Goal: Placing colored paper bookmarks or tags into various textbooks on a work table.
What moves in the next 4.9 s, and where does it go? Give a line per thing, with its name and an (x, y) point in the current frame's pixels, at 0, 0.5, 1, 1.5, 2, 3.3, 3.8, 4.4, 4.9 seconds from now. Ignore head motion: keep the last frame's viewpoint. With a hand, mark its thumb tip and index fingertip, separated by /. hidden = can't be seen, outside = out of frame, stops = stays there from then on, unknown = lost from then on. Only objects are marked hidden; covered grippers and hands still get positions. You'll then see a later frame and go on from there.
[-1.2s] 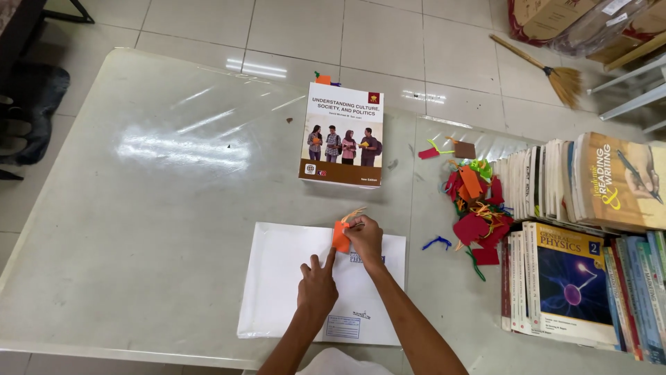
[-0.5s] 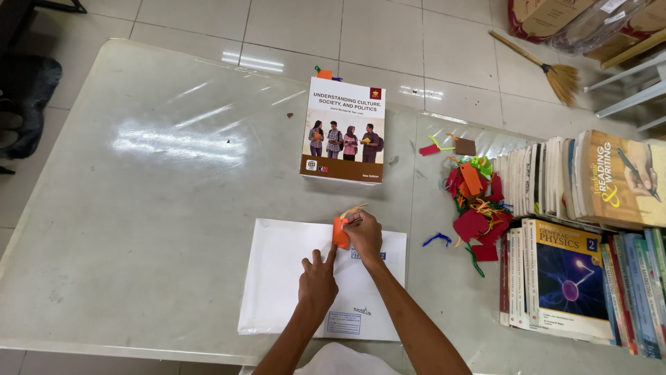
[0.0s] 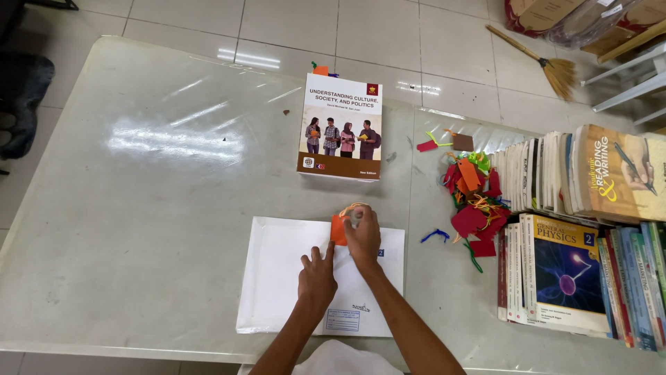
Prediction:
orange paper bookmark with tassel: (338, 229) (337, 229) (337, 227) (336, 232) (338, 226) (341, 220) (339, 232) (296, 214) (315, 109)
General Physics 2 textbook: (321, 277) (321, 277) (320, 277) (334, 286) (356, 285) (362, 284) (350, 303) (328, 287) (341, 173)
left hand: (321, 279)/(329, 242) (318, 277)/(318, 243) (246, 275)/(226, 262) (288, 286)/(286, 261) (396, 288)/(389, 272) (349, 305)/(336, 282) (335, 335)/(324, 291) (301, 310)/(297, 279) (320, 177)/(307, 167)
right hand: (346, 218)/(355, 211) (344, 256)/(336, 238) (344, 258)/(332, 237) (348, 247)/(346, 230) (438, 287)/(440, 276) (385, 295)/(392, 292) (376, 307)/(377, 295) (352, 295)/(354, 284) (358, 185)/(363, 178)

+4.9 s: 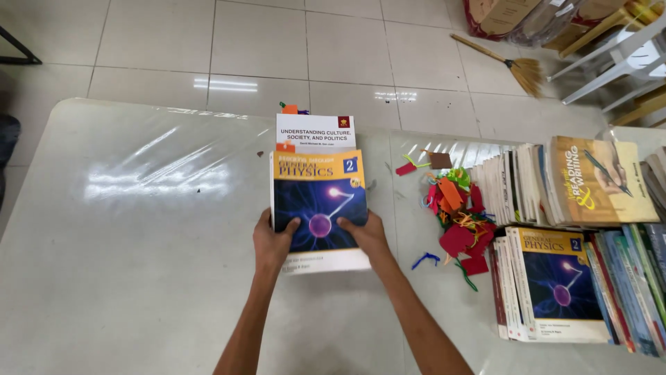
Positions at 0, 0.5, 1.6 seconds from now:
orange paper bookmark with tassel: (285, 148) (287, 107) (289, 102)
General Physics 2 textbook: (319, 210) (319, 156) (317, 154)
left hand: (297, 220)/(283, 209) (288, 165)/(273, 149) (300, 200)/(304, 208)
right hand: (338, 220)/(343, 211) (342, 167)/(351, 160) (322, 138)/(333, 98)

